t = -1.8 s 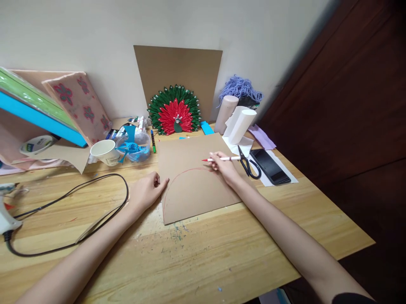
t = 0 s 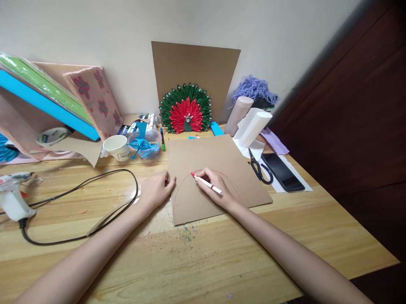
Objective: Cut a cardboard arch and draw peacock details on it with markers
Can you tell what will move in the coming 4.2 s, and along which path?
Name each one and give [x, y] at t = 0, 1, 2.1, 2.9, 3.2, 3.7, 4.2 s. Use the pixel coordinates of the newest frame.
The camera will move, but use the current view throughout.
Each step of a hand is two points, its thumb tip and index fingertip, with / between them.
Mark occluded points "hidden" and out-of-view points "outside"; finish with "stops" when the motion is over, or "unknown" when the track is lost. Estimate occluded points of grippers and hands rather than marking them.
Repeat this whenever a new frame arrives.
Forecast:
white marker with red tip: [207, 183] [198, 198] [201, 211] [199, 215] [200, 215] [203, 202] [272, 162]
left hand: [174, 178]/[168, 184] [175, 178]/[169, 184] [175, 179]/[168, 184] [175, 179]/[168, 184] [175, 178]/[168, 184] [175, 178]/[169, 183] [167, 168]/[164, 174]
right hand: [199, 179]/[198, 180] [187, 198]/[189, 201] [187, 222]/[189, 218] [187, 223]/[188, 221] [187, 224]/[188, 222] [187, 205]/[190, 203] [261, 154]/[259, 153]

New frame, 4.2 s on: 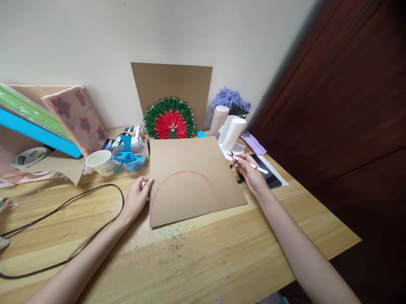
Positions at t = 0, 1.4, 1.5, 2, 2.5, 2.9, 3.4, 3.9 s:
cardboard sheet with red arch: [192, 179] [199, 149] [199, 149] [200, 148] [196, 155] [196, 154] [192, 181] [189, 186]
white marker with red tip: [248, 164] [262, 170] [263, 171] [262, 172] [259, 170] [257, 168] [244, 172] [222, 180]
left hand: [153, 179]/[152, 185] [152, 183]/[154, 187] [152, 183]/[153, 188] [147, 181]/[150, 187] [150, 184]/[151, 190] [153, 182]/[157, 175] [162, 182]/[162, 182] [160, 187]/[157, 185]
right hand: [238, 158]/[237, 157] [246, 158]/[247, 159] [245, 159]/[247, 160] [244, 161]/[247, 160] [241, 159]/[244, 160] [240, 160]/[244, 161] [235, 164]/[230, 157] [204, 179]/[211, 182]

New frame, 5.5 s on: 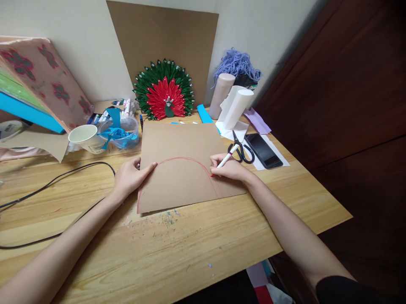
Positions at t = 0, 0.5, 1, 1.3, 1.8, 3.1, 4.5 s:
cardboard sheet with red arch: hidden [187, 164] [182, 161] [183, 161] [182, 161] [218, 131] [196, 122]
white marker with red tip: [225, 160] [226, 163] [227, 159] [230, 164] [232, 167] [284, 150] [261, 156]
right hand: [213, 171]/[219, 170] [214, 177]/[222, 174] [212, 171]/[220, 170] [213, 171]/[222, 172] [216, 179]/[225, 178] [253, 139]/[250, 132] [241, 140]/[238, 132]

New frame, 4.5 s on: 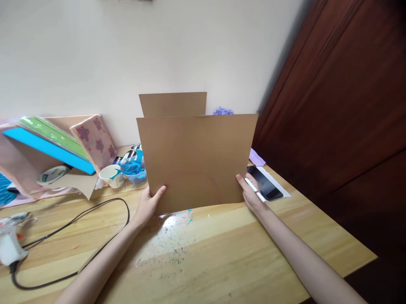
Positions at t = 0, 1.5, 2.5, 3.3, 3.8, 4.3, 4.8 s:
cardboard sheet with red arch: [197, 162] [202, 206] [202, 206] [211, 214] [177, 179] [180, 176] [187, 150]
white marker with red tip: [254, 189] [223, 209] [189, 183] [158, 180] hidden hidden hidden
small marker cap: hidden [187, 206] [175, 194] [153, 187] hidden hidden hidden
black scissors: [240, 182] [240, 182] [240, 182] [238, 177] [239, 182] [244, 178] [251, 176]
left hand: [165, 186]/[165, 183] [185, 208]/[192, 209] [174, 196]/[177, 202] [178, 196]/[176, 201] [138, 160]/[138, 164] [140, 159]/[143, 163] [137, 194]/[169, 185]
right hand: [236, 175]/[234, 167] [211, 206]/[211, 204] [211, 202]/[208, 191] [238, 184]/[241, 189] [234, 188]/[237, 186] [237, 181]/[233, 181] [237, 177]/[248, 183]

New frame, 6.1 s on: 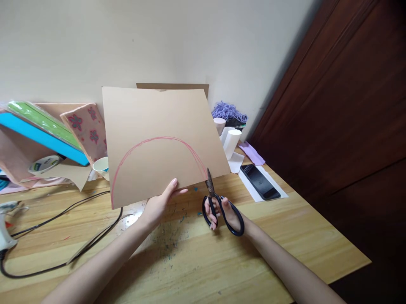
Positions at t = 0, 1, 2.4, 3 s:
cardboard sheet with red arch: hidden [168, 141] [168, 145] [174, 148]
right hand: [225, 199]/[207, 213] [216, 194]/[211, 209] [226, 199]/[205, 216] [229, 190]/[203, 213]

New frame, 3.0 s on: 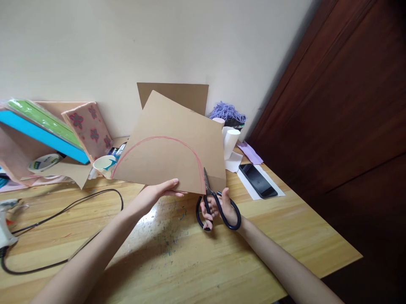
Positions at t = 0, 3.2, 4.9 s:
cardboard sheet with red arch: [174, 147] hidden [125, 111]
black scissors: [214, 202] [207, 190] [207, 190]
white paper roll: [230, 143] [227, 169] [242, 151]
right hand: [228, 187]/[202, 210] [227, 170]/[227, 166] [214, 178]/[214, 176]

